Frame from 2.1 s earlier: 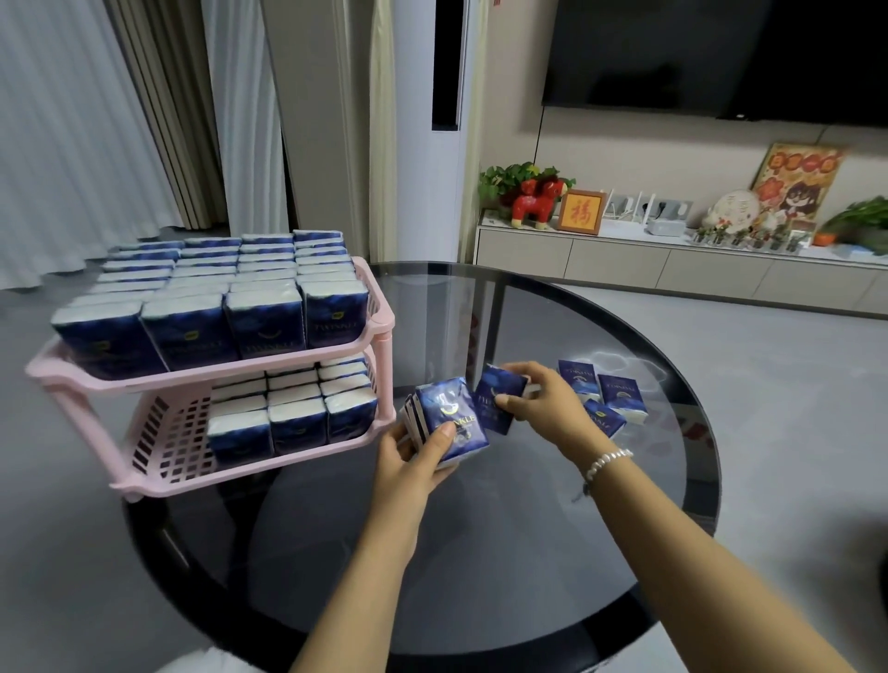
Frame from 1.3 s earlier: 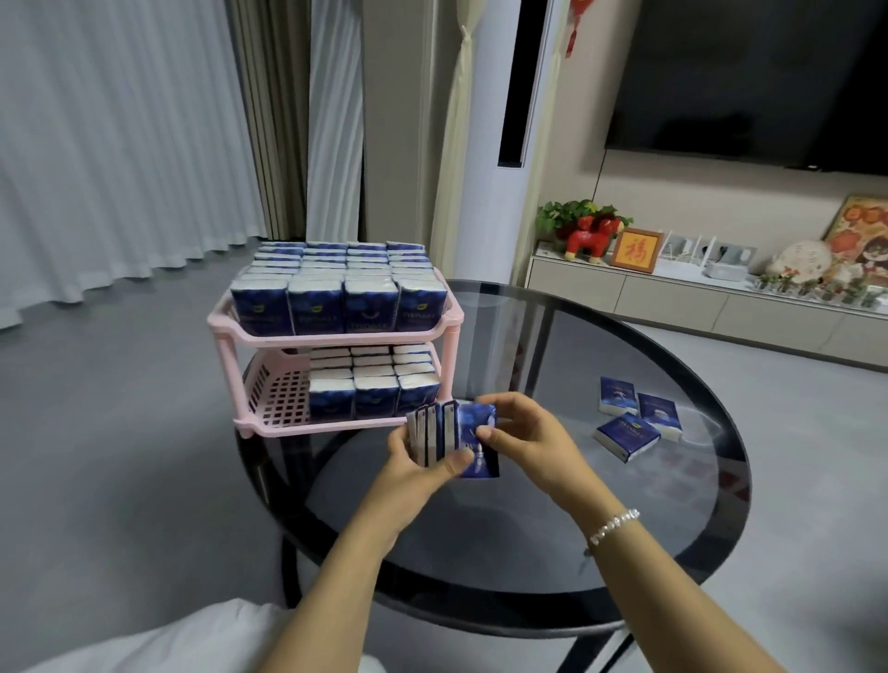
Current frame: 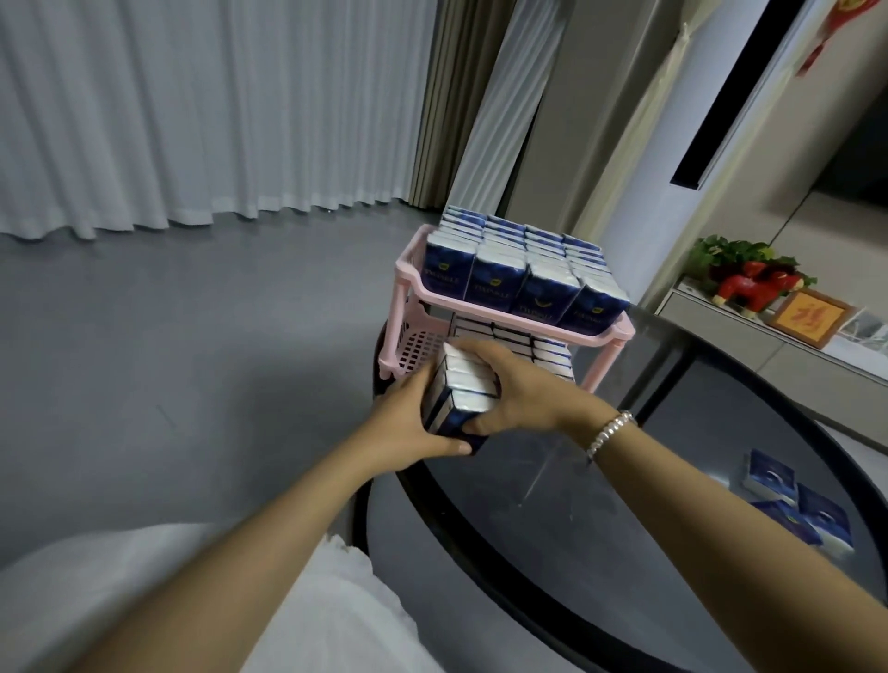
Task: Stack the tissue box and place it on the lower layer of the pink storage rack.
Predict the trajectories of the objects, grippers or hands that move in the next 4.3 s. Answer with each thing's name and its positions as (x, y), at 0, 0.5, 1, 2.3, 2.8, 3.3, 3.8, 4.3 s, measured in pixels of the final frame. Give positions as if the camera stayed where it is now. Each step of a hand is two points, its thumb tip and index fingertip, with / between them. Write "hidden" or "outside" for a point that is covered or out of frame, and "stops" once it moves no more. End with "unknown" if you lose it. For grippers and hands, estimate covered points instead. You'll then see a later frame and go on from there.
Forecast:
stack of blue tissue packs: (458, 377) (425, 336) (426, 319) (436, 318) stops
blue tissue pack: (465, 418) (425, 359) (423, 344) (430, 340) stops
blue tissue pack: (787, 522) (787, 522) (787, 522) (787, 522) (787, 522) (780, 527) (760, 506) (717, 483)
left hand: (478, 452)/(451, 352) (431, 383)/(385, 319) (413, 356)/(388, 334) (425, 372)/(379, 331) (599, 452)/(588, 428) (748, 500)/(718, 481) (776, 504)/(738, 480) (736, 484)/(714, 463)
right hand: (465, 428)/(452, 337) (426, 372)/(428, 304) (417, 339)/(422, 312) (452, 357)/(459, 322) (656, 450)/(636, 430) (797, 530)/(804, 508) (795, 518)/(803, 501) (781, 513)/(808, 502)

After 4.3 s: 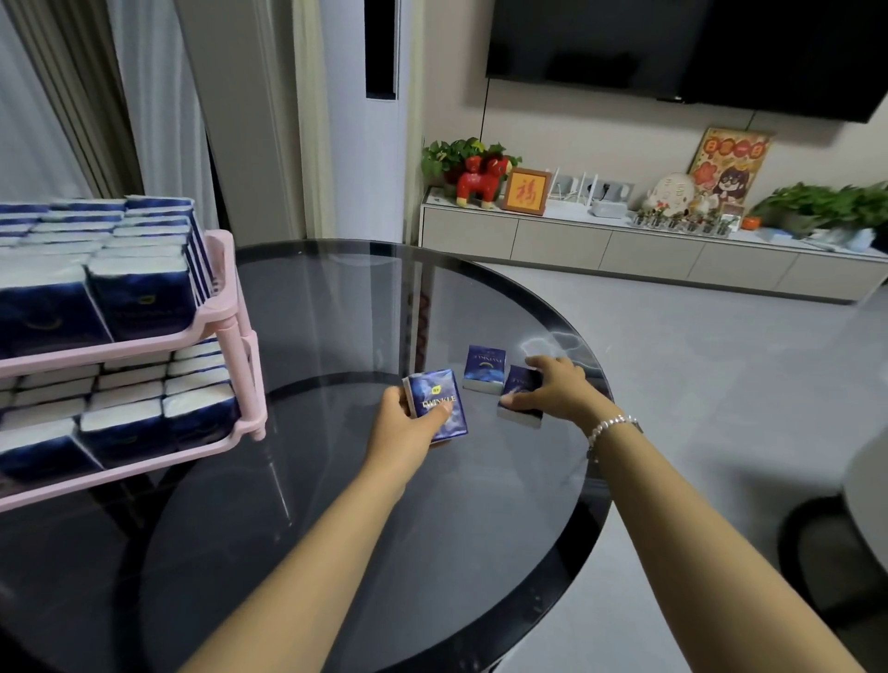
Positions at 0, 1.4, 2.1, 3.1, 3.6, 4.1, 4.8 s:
blue tissue pack: (436, 405) (364, 401) (271, 449) (166, 497) outside outside hidden
blue tissue pack: (523, 393) (396, 385) (307, 440) (182, 515) (4, 516) outside hidden
blue tissue pack: (486, 368) (479, 363) (376, 438) (202, 555) (34, 565) outside outside
left hand: (445, 400)/(424, 388) (390, 380)/(361, 367) (313, 431)/(284, 399) (224, 582)/(113, 473) (48, 606)/outside outside outside
right hand: (498, 399)/(520, 372) (458, 370)/(493, 375) (377, 402)/(367, 389) (200, 571)/(170, 466) (4, 598)/outside outside outside

